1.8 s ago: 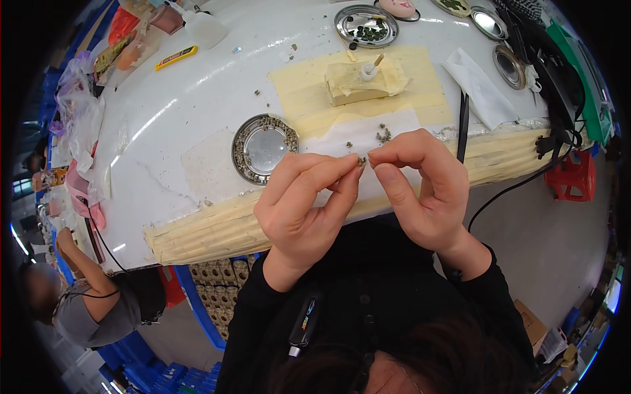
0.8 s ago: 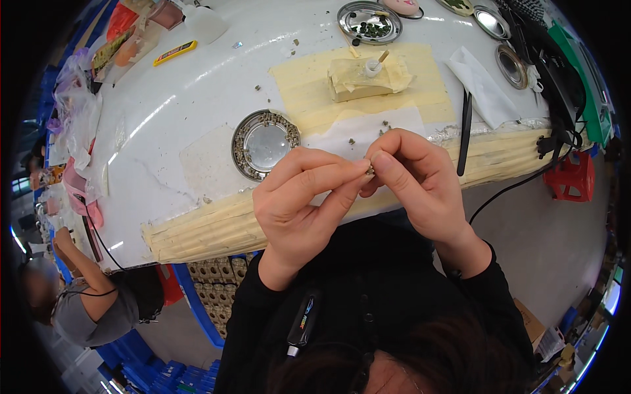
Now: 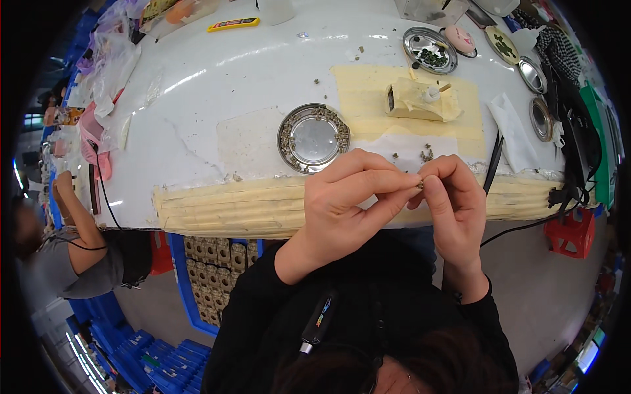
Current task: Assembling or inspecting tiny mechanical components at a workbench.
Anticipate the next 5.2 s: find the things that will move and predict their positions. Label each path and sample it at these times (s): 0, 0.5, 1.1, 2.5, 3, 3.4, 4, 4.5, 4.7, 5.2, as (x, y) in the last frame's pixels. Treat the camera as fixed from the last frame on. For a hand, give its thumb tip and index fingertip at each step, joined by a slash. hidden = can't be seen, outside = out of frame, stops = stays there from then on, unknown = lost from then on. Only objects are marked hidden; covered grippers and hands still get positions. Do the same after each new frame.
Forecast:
tiny metal component: hidden hidden hidden hidden hidden hidden hidden (368, 176) (382, 178) (387, 175)
left hand: (404, 190)/(411, 176) (402, 182)/(407, 167) (407, 194)/(414, 184) (395, 182)/(404, 174) (387, 163)/(390, 152) (276, 150)/(274, 139) (291, 143)/(289, 138) (356, 177)/(363, 169) (371, 175)/(379, 171) (381, 183)/(382, 173)
right hand: (423, 180)/(420, 185) (421, 172)/(430, 174) (426, 188)/(431, 190) (430, 186)/(429, 178) (466, 170)/(463, 164) (480, 166)/(476, 161) (462, 168)/(458, 165) (398, 187)/(404, 173) (392, 183)/(400, 172) (397, 181)/(407, 176)

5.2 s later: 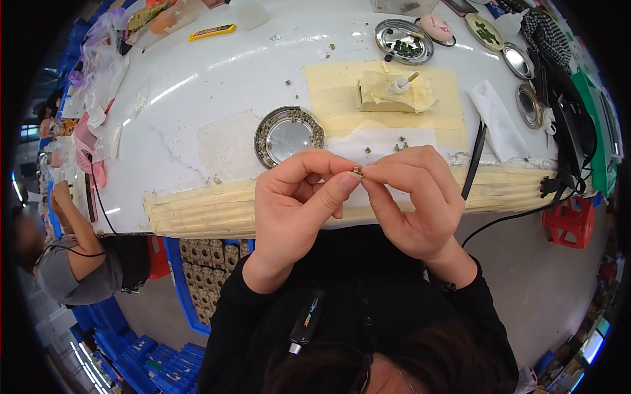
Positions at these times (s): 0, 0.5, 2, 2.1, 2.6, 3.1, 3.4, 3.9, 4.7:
tiny metal component: (358, 170) (364, 172) (367, 179) (370, 180) (373, 183) (375, 184) (377, 185) (390, 176) (390, 176)
left hand: (349, 179)/(350, 169) (353, 177)/(352, 162) (353, 184)/(354, 172) (355, 185)/(357, 174) (357, 187)/(358, 176) (358, 188)/(364, 172) (359, 188)/(359, 169) (308, 148)/(306, 138) (322, 167)/(318, 154)
right hand: (368, 176)/(374, 170) (376, 175)/(374, 170) (382, 170)/(367, 174) (379, 176)/(366, 178) (380, 175)/(374, 178) (380, 176)/(372, 180) (385, 178)/(380, 182) (405, 170)/(414, 165) (357, 171)/(360, 159)

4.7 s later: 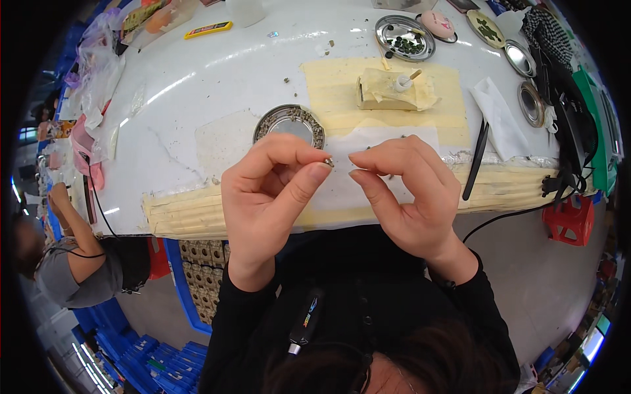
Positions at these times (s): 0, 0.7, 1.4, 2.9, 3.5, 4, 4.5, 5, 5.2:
tiny metal component: (328, 162) (349, 168) (360, 170) (366, 178) (356, 155) (347, 161) (353, 163) stops
needle applicator with tan handle: (415, 75) (415, 75) (415, 75) (415, 75) (415, 75) (436, 121) (402, 148) stops
left hand: (321, 168)/(317, 155) (338, 176)/(342, 160) (339, 175)/(345, 161) (353, 187)/(354, 170) (346, 165)/(346, 151) (340, 172)/(334, 157) (344, 171)/(340, 158) (345, 172)/(341, 159) unknown
right hand: (358, 171)/(361, 160) (361, 170)/(361, 158) (371, 172)/(356, 166) (375, 176)/(368, 177) (431, 85)/(438, 73) (439, 118)/(447, 112) (416, 148)/(409, 133) unknown

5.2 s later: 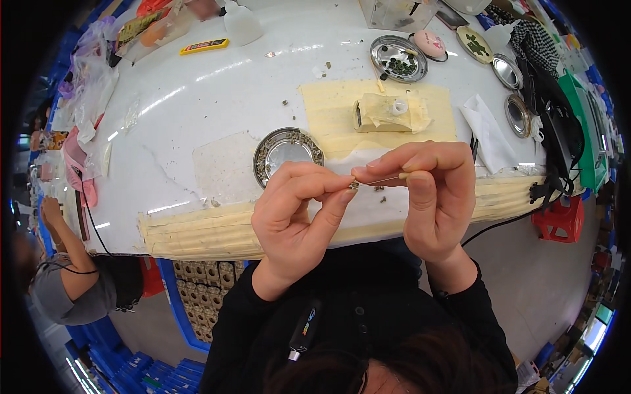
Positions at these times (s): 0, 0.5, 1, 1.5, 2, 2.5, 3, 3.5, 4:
tiny metal component: (354, 185) (354, 185) (351, 187) (358, 183) (361, 189) (366, 195) stops
needle applicator with tan handle: (403, 175) (405, 175) (414, 105) stops
right hand: (413, 177)/(410, 159) (421, 174)/(416, 156) (412, 100)/(422, 88) (368, 182)/(372, 177) (371, 191)/(369, 188) (375, 193)/(369, 188) (373, 194)/(367, 188) (378, 191)/(364, 193) (372, 191)/(363, 187)

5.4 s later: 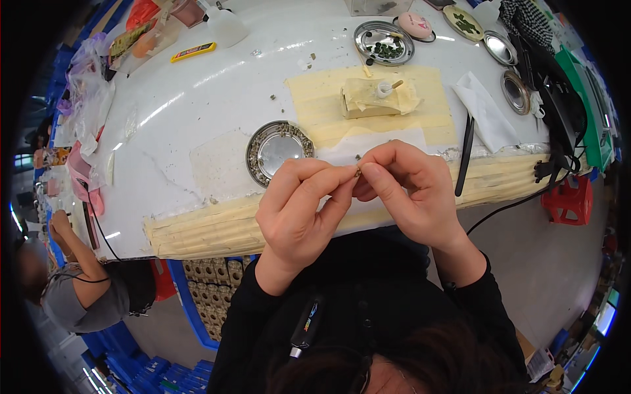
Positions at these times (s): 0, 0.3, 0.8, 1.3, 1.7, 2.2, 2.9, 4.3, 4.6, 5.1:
tiny metal component: (358, 172) (358, 172) (360, 171) (353, 181) (356, 178) (355, 175) (357, 170) (354, 169) (360, 169) (355, 190)
left hand: (347, 176)/(347, 164) (345, 177)/(346, 163) (347, 176)/(349, 166) (343, 187)/(340, 174) (344, 184)/(342, 171) (344, 181)/(342, 167) (343, 176)/(345, 168) (344, 172)/(344, 159) (349, 173)/(347, 162) (347, 193)/(347, 179)
right hand: (361, 174)/(362, 173) (361, 173)/(363, 171) (363, 173)/(367, 171) (364, 172)/(352, 182) (366, 172)/(361, 176) (365, 169)/(355, 175) (363, 172)/(363, 171) (359, 173)/(362, 159) (365, 173)/(365, 166) (366, 180)/(354, 186)

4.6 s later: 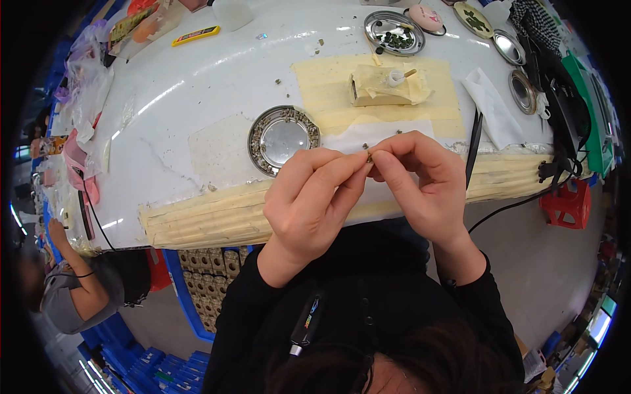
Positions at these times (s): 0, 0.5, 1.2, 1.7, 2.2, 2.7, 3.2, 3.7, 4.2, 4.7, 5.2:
tiny metal component: (370, 158) (365, 179) (370, 172) (371, 173) (369, 167) (368, 173) (364, 170) (365, 169) (368, 180) (346, 173) (358, 164)
left hand: (357, 162)/(357, 150) (355, 182)/(357, 167) (355, 174)/(361, 161) (352, 178)/(359, 168) (354, 173)/(358, 162) (354, 178)/(361, 166) (353, 173)/(357, 158) (352, 174)/(358, 162) (358, 183)/(362, 170) (344, 188)/(340, 171) (346, 169)/(349, 158)
right hand: (375, 162)/(374, 156) (378, 169)/(363, 175) (377, 173)/(371, 169) (381, 170)/(371, 170) (378, 171)/(371, 169) (379, 168)/(368, 170) (372, 180)/(372, 169) (374, 166)/(365, 166) (376, 165)/(364, 177) (357, 172)/(345, 174) (364, 168)/(370, 161)

